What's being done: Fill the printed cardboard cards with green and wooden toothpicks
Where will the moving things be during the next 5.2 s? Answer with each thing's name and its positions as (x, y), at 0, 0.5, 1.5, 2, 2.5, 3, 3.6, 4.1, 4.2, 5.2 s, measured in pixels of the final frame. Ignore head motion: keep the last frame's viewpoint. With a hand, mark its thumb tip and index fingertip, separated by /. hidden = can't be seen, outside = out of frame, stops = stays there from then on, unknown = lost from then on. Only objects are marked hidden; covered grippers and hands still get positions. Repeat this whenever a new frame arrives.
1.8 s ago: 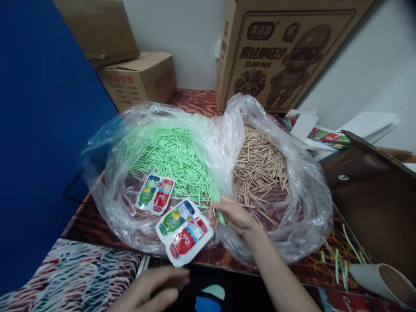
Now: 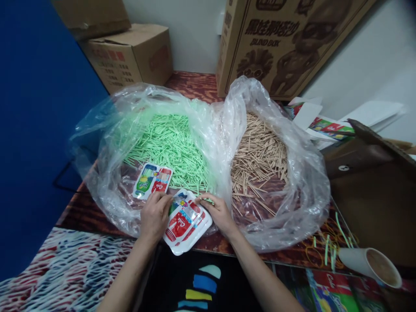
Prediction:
printed cola and lime card: (184, 218) (184, 220) (192, 220) (194, 217) (194, 244) (207, 227) (210, 223) (203, 225) (203, 224) (197, 225)
bunch of green toothpicks: (209, 201) (213, 198) (199, 183) hidden hidden hidden hidden hidden hidden hidden
bunch of wooden toothpicks: hidden hidden hidden hidden hidden hidden hidden (261, 171) (260, 172) (242, 211)
left hand: (172, 199)/(175, 198) (168, 205)/(172, 199) (176, 202)/(180, 203) (178, 201)/(182, 200) (194, 234)/(198, 218) (211, 219)/(205, 221) (217, 216)/(211, 224) (209, 216)/(205, 221) (209, 217)/(205, 221) (201, 219)/(198, 222)
right hand: (200, 201)/(197, 202) (204, 195)/(200, 196) (202, 170)/(202, 173) (195, 199)/(193, 180) (199, 214)/(188, 202) (208, 209)/(218, 226) (258, 171)/(256, 169) (257, 172)/(260, 179) (256, 173)/(256, 178) (237, 208)/(232, 208)

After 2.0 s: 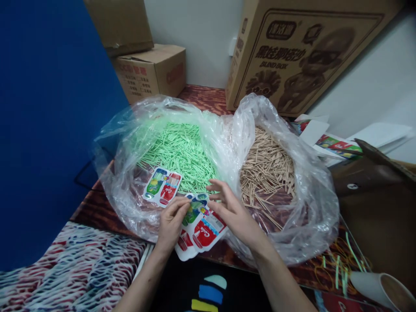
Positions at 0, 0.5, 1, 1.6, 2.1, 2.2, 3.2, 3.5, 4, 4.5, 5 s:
printed cola and lime card: (203, 222) (204, 248) (215, 232) (217, 229) (210, 230) (210, 230) (204, 230) (203, 230) (206, 226) (204, 221) (216, 228)
bunch of wooden toothpicks: hidden hidden hidden hidden (268, 182) (267, 183) (249, 220) (251, 222) (248, 224) (249, 225) (249, 205)
left hand: (188, 205)/(192, 205) (204, 238)/(206, 224) (220, 225)/(213, 226) (226, 223)/(219, 230) (217, 222)/(213, 227) (217, 223)/(213, 227) (210, 224)/(206, 228) (210, 224)/(207, 226) (213, 221)/(207, 222) (210, 220)/(208, 218) (221, 228)/(220, 231)
right hand: (207, 203)/(205, 185) (210, 218)/(200, 206) (218, 215)/(227, 232) (265, 183)/(263, 181) (265, 183)/(267, 190) (263, 184)/(263, 189) (243, 217)/(239, 217) (246, 220)/(239, 219) (244, 223)/(236, 221) (244, 224)/(235, 222) (253, 199)/(249, 201)

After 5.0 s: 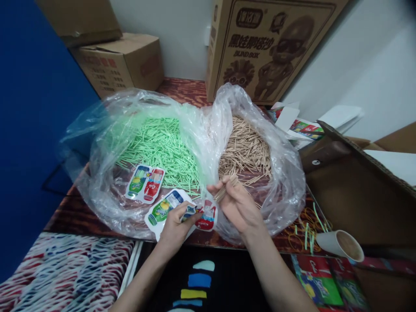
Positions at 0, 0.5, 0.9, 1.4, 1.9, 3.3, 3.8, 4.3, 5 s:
printed cola and lime card: (198, 215) (196, 215) (191, 209) (179, 222) (136, 182) stops
bunch of wooden toothpicks: (224, 188) (208, 190) (200, 197) hidden hidden hidden hidden hidden hidden
bunch of green toothpicks: hidden hidden hidden hidden hidden (194, 188) (196, 191) (198, 185) (195, 198)
left hand: (202, 213)/(201, 216) (199, 213)/(197, 217) (194, 207)/(197, 209) (180, 214)/(184, 216) (135, 173)/(134, 174) (190, 176)/(191, 172) (163, 197)/(162, 186) (178, 168)/(180, 160) (192, 181)/(199, 173)
right hand: (226, 182)/(224, 184) (212, 179)/(210, 182) (206, 196)/(200, 189) (195, 212)/(189, 222) (189, 183)/(196, 180) (191, 182)/(195, 188) (194, 186)/(194, 188) (195, 183)/(198, 186) (187, 194)/(189, 197)

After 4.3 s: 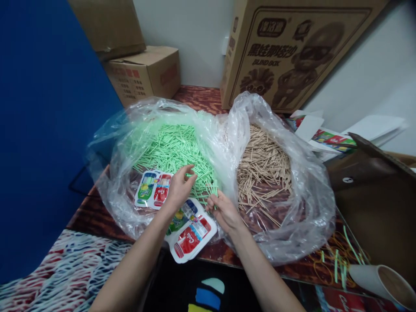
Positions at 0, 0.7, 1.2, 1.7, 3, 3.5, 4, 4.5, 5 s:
printed cola and lime card: (190, 230) (190, 230) (190, 230) (187, 226) (185, 226) (184, 225) (201, 236) (209, 235) (215, 230)
bunch of green toothpicks: (213, 197) (210, 211) (213, 206) hidden (216, 210) (215, 210) (227, 199) (222, 195) hidden
left hand: (194, 177)/(195, 169) (208, 192)/(214, 184) (183, 216)/(181, 206) (177, 211)/(178, 215) (174, 210)/(174, 213) (168, 208)/(171, 209) (186, 214)/(189, 216) (198, 212)/(201, 215) (203, 222)/(200, 210)
right hand: (211, 194)/(213, 197) (202, 206)/(203, 209) (210, 206)/(206, 210) (204, 201)/(204, 202) (208, 209)/(203, 213) (207, 209)/(201, 213) (220, 197)/(215, 199) (216, 191)/(213, 194) (216, 216)/(207, 214)

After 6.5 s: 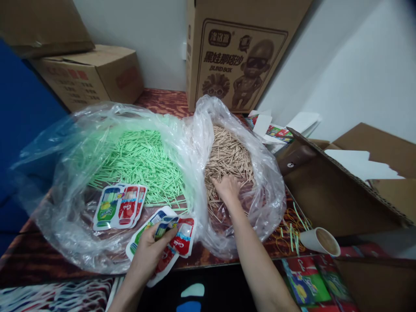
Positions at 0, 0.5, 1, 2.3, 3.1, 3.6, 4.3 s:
printed cola and lime card: (174, 234) (170, 234) (177, 234) (175, 223) (172, 224) (169, 226) (177, 224)
bunch of wooden toothpicks: hidden (221, 177) (225, 189) (215, 217) (216, 219) (216, 219) hidden
left hand: (176, 229)/(173, 234) (174, 230)/(169, 236) (180, 228)/(177, 232) (177, 219)/(174, 216) (175, 221)/(170, 219) (173, 222)/(168, 223) (179, 225)/(177, 224)
right hand: (213, 178)/(222, 180) (219, 179)/(220, 184) (223, 192)/(224, 196) (213, 218)/(208, 221) (212, 219)/(208, 222) (211, 219)/(207, 221) (225, 193)/(225, 198)

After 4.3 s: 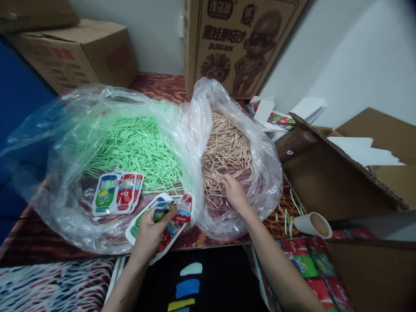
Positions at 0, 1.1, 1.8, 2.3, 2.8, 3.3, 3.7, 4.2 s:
printed cola and lime card: (174, 210) (170, 211) (173, 212) (175, 212) (182, 214) (181, 215) (167, 210) (130, 210)
bunch of wooden toothpicks: hidden (224, 186) (216, 205) (212, 204) (209, 185) (191, 190) hidden hidden
left hand: (176, 211)/(174, 209) (172, 212)/(169, 209) (174, 214)/(172, 211) (176, 212)/(175, 209) (183, 213)/(181, 218) (180, 212)/(181, 211) (166, 210)/(168, 209) (125, 208)/(127, 205)
right hand: (223, 181)/(223, 185) (223, 181)/(222, 180) (213, 205)/(208, 206) (208, 203)/(203, 205) (209, 178)/(208, 179) (187, 189)/(187, 192) (183, 194)/(174, 196) (173, 190)/(166, 192)

